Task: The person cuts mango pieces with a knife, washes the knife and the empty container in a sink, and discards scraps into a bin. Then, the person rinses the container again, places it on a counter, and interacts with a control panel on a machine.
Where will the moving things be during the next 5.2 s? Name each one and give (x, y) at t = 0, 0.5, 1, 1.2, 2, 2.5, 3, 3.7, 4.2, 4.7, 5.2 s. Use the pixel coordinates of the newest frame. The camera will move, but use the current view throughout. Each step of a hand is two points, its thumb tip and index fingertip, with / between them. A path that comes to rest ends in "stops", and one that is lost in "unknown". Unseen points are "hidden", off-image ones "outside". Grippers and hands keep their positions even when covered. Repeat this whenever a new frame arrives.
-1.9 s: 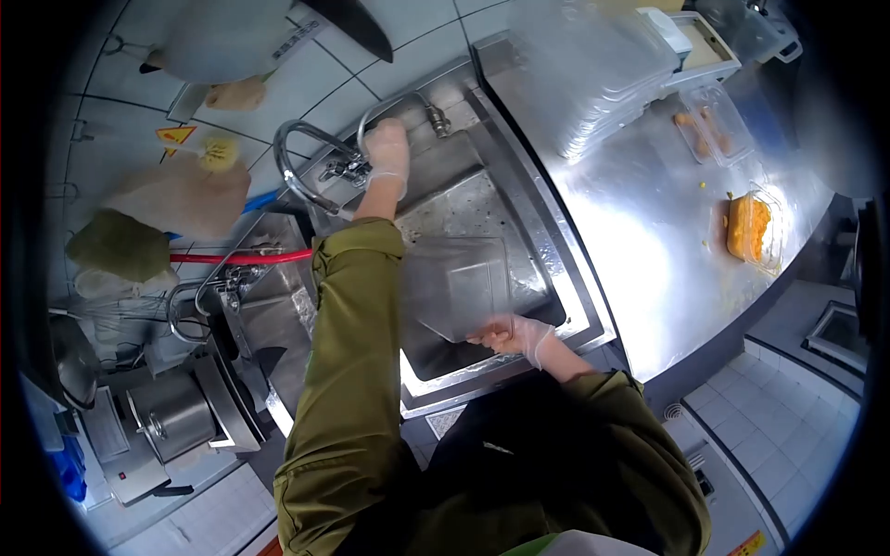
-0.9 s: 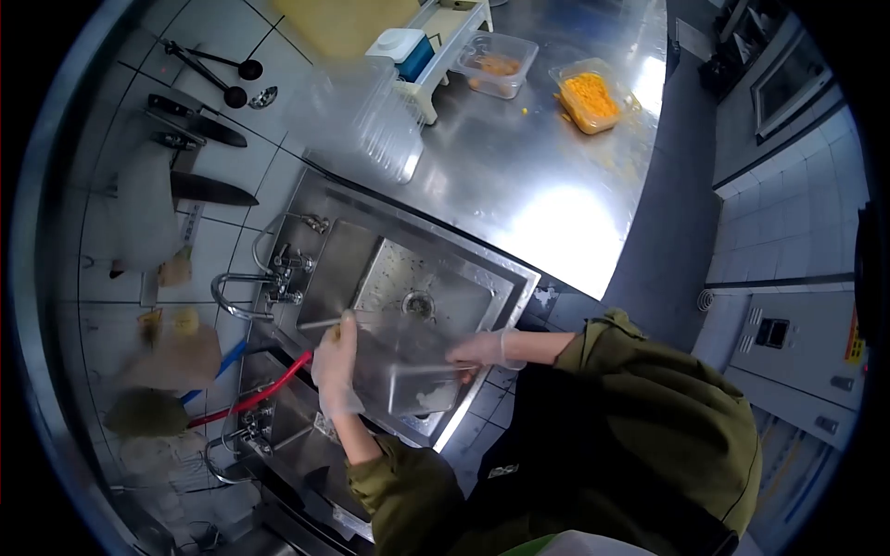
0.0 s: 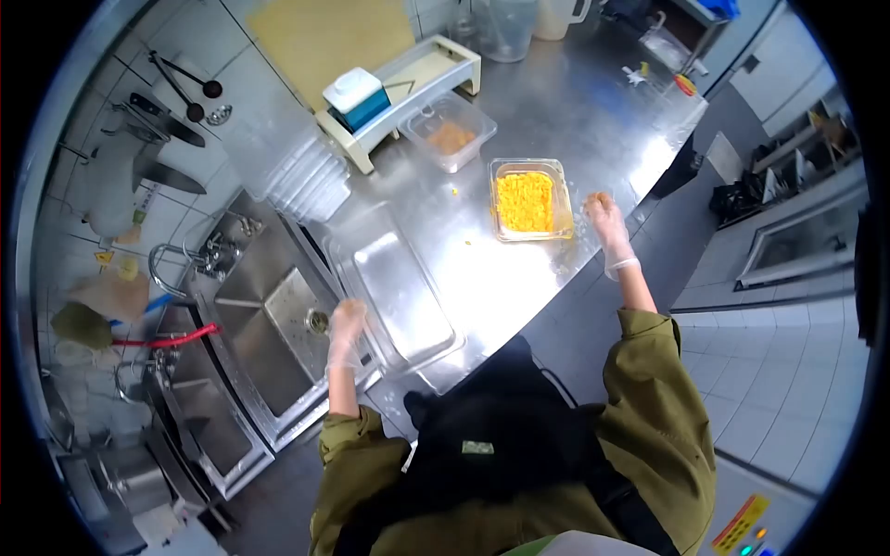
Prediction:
large clear rectangular container: (394, 289) (397, 282) (383, 272) stops
left hand: (356, 306)/(358, 306) (388, 266)/(372, 256) (497, 216)/(496, 228) (497, 219)/(497, 235) (298, 329)/(300, 330) (249, 362)/(253, 359) (233, 352)/(239, 351) (219, 346)/(230, 342) (225, 356)/(229, 351) (237, 346)/(235, 355) (329, 329)/(326, 327)
right hand: (589, 198)/(587, 199) (576, 162)/(559, 156) (583, 203)/(572, 203) (583, 230)/(576, 221) (323, 307)/(315, 308) (220, 250)/(216, 234) (216, 282)/(221, 285) (219, 276)/(231, 278) (228, 243)/(228, 236) (244, 299)/(257, 295) (565, 197)/(566, 196)

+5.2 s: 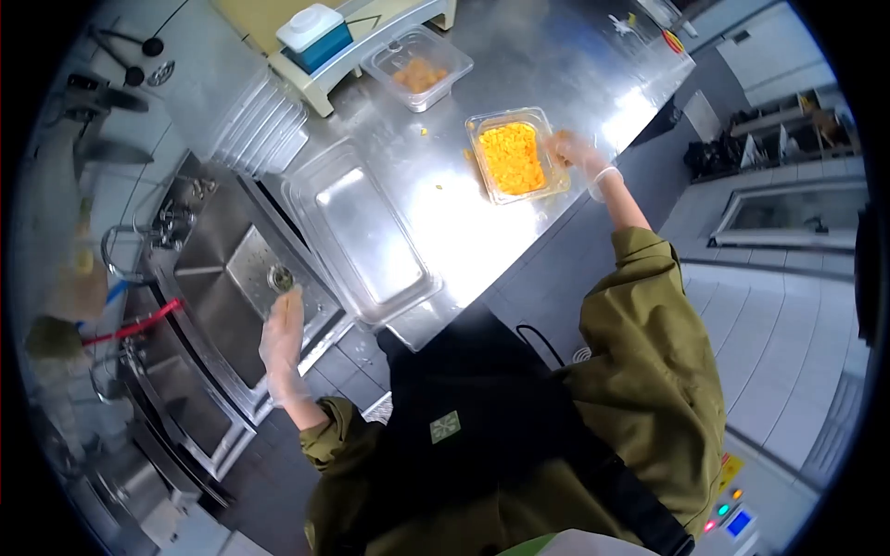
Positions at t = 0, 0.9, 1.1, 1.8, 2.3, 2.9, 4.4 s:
clear square tub of diced mango: (516, 156) (202, 325) (183, 338) (177, 325) (169, 329) (170, 326) (168, 336)
left hand: (295, 297)/(291, 293) (171, 354)/(179, 355) (167, 370)/(172, 371) (161, 355)/(168, 355) (155, 353)/(162, 351) (156, 349)/(161, 347) (152, 361)/(158, 359)
right hand: (549, 141)/(549, 140) (177, 300)/(185, 299) (186, 324)/(194, 322) (171, 218)/(172, 204) (166, 290)/(175, 292) (165, 289)/(171, 294) (173, 272)/(176, 282)

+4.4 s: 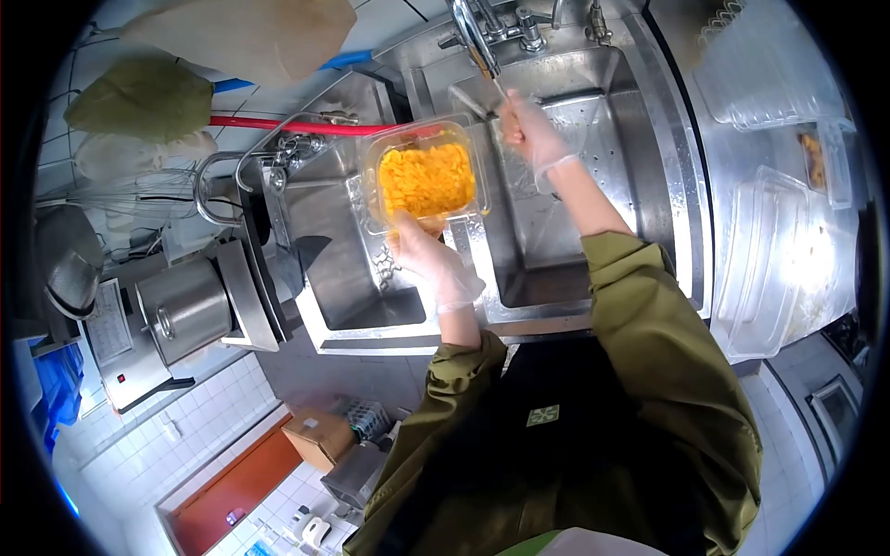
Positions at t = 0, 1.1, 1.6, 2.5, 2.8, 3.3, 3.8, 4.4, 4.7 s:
clear square tub of diced mango: (426, 178) (408, 169) (412, 170) (413, 199) (422, 223) (464, 233) (612, 262) (837, 347) (843, 332)
left hand: (397, 212)/(404, 210) (392, 209)/(393, 204) (395, 209)/(399, 206) (383, 244)/(384, 233) (376, 268)/(379, 250) (421, 275)/(429, 285) (506, 214)/(482, 203) (785, 49)/(747, 13) unknown
right hand: (510, 97)/(512, 115) (503, 142)/(494, 134) (479, 180)/(474, 185) (540, 44)/(548, 40) (535, 11)/(533, 8) (552, 180)/(552, 177) (652, 270)/(648, 266) (834, 377)/(838, 367) (844, 356)/(845, 347)

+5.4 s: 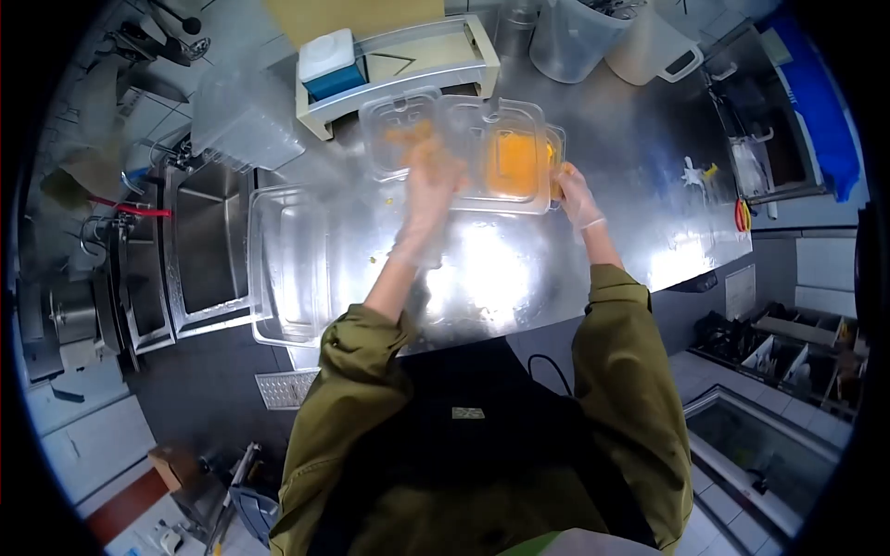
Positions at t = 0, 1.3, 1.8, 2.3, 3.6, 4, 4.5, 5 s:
clear square tub of diced mango: (523, 164) (529, 176) (508, 193) (309, 297) (423, 362) (456, 296) (493, 268) (493, 268)
lidded clear tub with a few fruit pieces: (405, 133) (410, 140) (279, 277) (235, 474) (281, 364) (305, 344) (307, 339) hidden
clear square lid: (492, 156) (537, 158) (451, 216) (214, 400) (308, 409) (339, 345) (323, 340) hidden
left hand: (451, 161)/(440, 148) (384, 136)/(382, 139) (249, 320)/(248, 309) (236, 502)/(238, 497) (254, 366)/(250, 368) (272, 350)/(274, 344) (195, 370)/(191, 353) (59, 381)/(55, 377)
right hand: (550, 169)/(552, 175) (567, 175)/(565, 172) (519, 212)/(510, 198) (228, 385)/(230, 370) (365, 414)/(372, 399) (395, 357)/(404, 340) (322, 389)/(342, 377) (144, 320)/(152, 310)

